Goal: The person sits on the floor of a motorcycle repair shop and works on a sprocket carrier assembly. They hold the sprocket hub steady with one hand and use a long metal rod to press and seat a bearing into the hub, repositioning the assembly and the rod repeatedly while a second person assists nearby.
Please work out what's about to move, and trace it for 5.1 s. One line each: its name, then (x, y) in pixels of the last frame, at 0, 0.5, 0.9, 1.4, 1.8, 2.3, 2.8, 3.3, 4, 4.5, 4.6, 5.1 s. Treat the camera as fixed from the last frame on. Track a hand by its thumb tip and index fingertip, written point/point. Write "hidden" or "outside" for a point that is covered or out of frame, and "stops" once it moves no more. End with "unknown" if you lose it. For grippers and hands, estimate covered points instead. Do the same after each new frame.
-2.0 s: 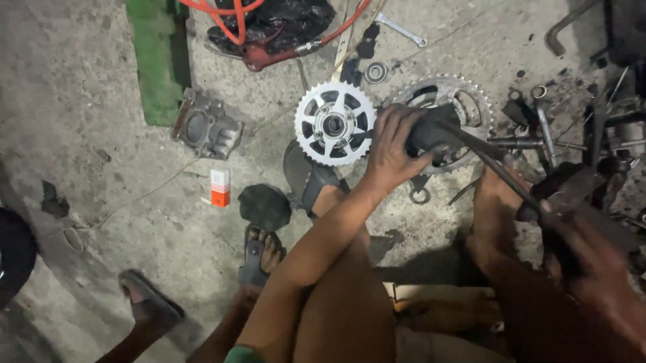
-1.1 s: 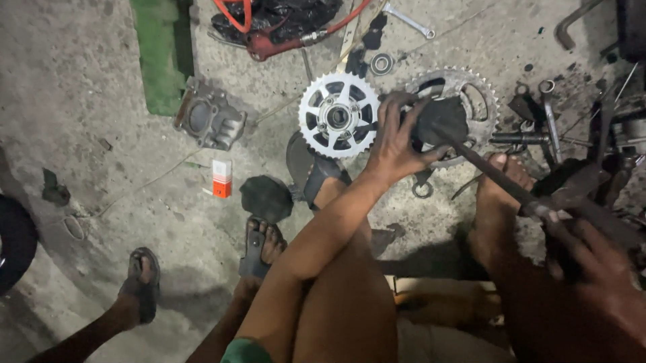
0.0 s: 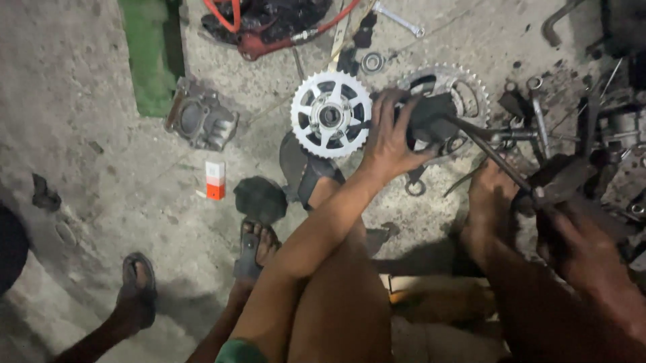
long metal T-handle wrench: (505, 164) (495, 170) (524, 177) (524, 178) (496, 162) (497, 153) (496, 173) (490, 164) (487, 166) (498, 166) (500, 169) (494, 166)
right hand: (547, 241)/(543, 208) (543, 239)/(535, 211) (559, 242)/(560, 207) (558, 241)/(555, 207) (541, 242)/(537, 202) (541, 230)/(539, 193) (552, 248)/(545, 211) (545, 237)/(532, 198) (549, 249)/(540, 212) (552, 237)/(540, 203) (545, 235)/(535, 201) (538, 235)/(528, 195)

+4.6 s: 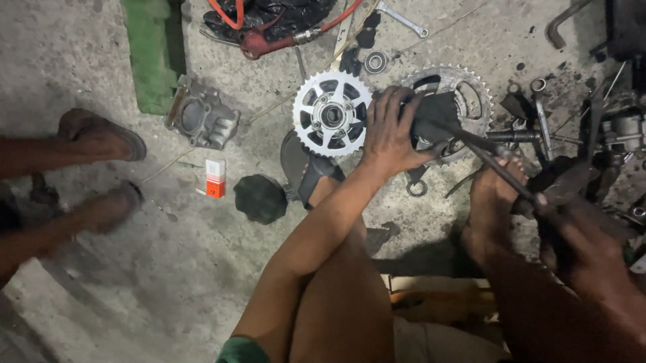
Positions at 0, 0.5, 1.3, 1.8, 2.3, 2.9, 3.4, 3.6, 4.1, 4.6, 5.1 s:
long metal T-handle wrench: (505, 173) (498, 170) (497, 168) (496, 167) (489, 166) (503, 174) (508, 176) (511, 171) (512, 182) (507, 179) (509, 173)
right hand: (551, 240)/(541, 206) (543, 240)/(533, 200) (553, 254)/(552, 217) (555, 255)/(551, 214) (536, 241)/(538, 206) (545, 240)/(536, 205) (551, 245)/(545, 209) (552, 248)/(549, 208) (556, 248)/(547, 209) (547, 247)/(546, 213) (550, 239)/(540, 201)

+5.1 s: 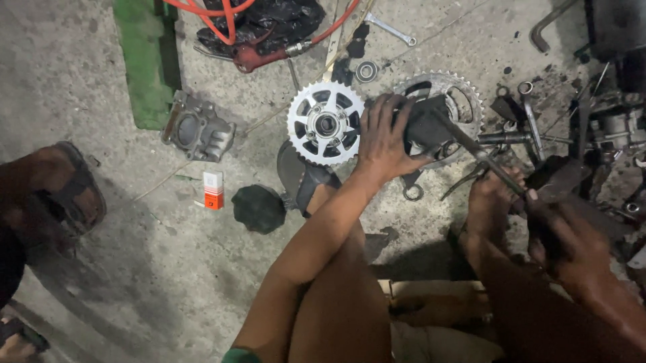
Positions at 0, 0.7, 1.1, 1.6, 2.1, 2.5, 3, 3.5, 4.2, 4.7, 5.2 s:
long metal T-handle wrench: (502, 173) (502, 178) (492, 172) (483, 174) (483, 164) (491, 175) (487, 177) (480, 178) (484, 179) (487, 174) (485, 180)
right hand: (544, 238)/(533, 200) (553, 253)/(539, 210) (546, 253)/(551, 216) (538, 250)/(538, 218) (544, 238)/(525, 203) (533, 240)/(530, 209) (535, 243)/(524, 208) (545, 255)/(537, 220) (549, 255)/(538, 218) (541, 248)/(542, 212) (541, 255)/(543, 221)

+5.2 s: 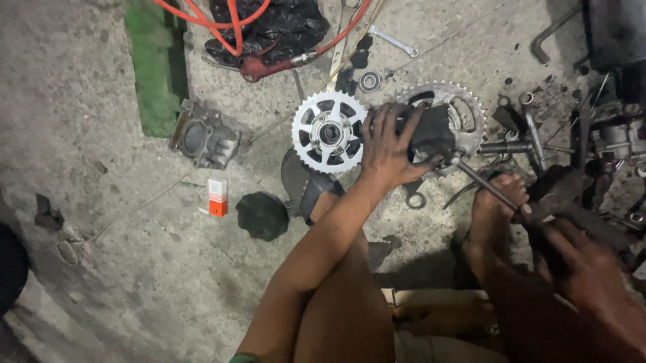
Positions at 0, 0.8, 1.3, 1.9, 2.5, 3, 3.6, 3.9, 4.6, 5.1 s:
long metal T-handle wrench: (489, 187) (502, 191) (510, 189) (490, 176) (500, 181) (490, 184) (486, 183) (486, 177) (500, 183) (500, 189)
right hand: (545, 262)/(547, 228) (561, 267)/(551, 231) (571, 271)/(552, 227) (551, 256)/(539, 218) (542, 246)/(536, 213) (547, 250)/(534, 219) (544, 252)/(527, 219) (543, 253)/(531, 215) (548, 253)/(547, 223) (540, 256)/(538, 226)

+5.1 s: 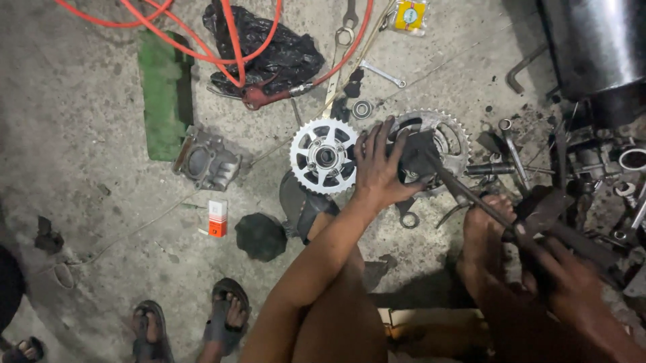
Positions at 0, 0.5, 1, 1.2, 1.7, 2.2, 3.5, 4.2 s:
long metal T-handle wrench: (489, 209) (487, 208) (490, 202) (487, 199) (484, 199) (471, 202) (558, 146) (558, 146)
black rubber sheet piece: (418, 154) (418, 153) (421, 152) (421, 152) (421, 151) (420, 151) (434, 162) (424, 177)
left hand: (422, 186)/(406, 130) (427, 182)/(405, 129) (425, 185)/(405, 128) (425, 184)/(406, 128) (428, 182)/(406, 128) (427, 186)/(406, 126) (429, 164)/(420, 148) (446, 188)/(430, 152)
right hand: (532, 274)/(527, 245) (535, 269)/(527, 242) (544, 268)/(522, 229) (532, 260)/(519, 229) (540, 263)/(519, 235) (532, 264)/(518, 237) (476, 185)/(491, 150) (465, 188)/(463, 177)

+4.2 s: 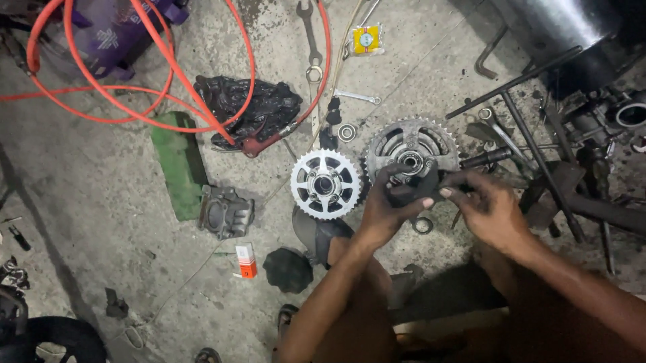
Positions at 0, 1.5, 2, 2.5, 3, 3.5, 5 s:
long metal T-handle wrench: (529, 139) (487, 198) (481, 195) (482, 194) (485, 194) (488, 204) (524, 154)
black rubber sheet piece: (418, 187) (336, 136) stops
left hand: (428, 200)/(409, 167) (409, 212)/(401, 178) (410, 212)/(400, 179) (411, 212)/(401, 179) (411, 212)/(409, 182) (410, 212)/(408, 187) (407, 225)/(408, 215)
right hand: (453, 194)/(449, 183) (527, 249)/(516, 214) (519, 247)/(504, 209) (515, 243)/(501, 204) (523, 248)/(503, 209) (533, 251)/(505, 213) (458, 207)/(467, 173)

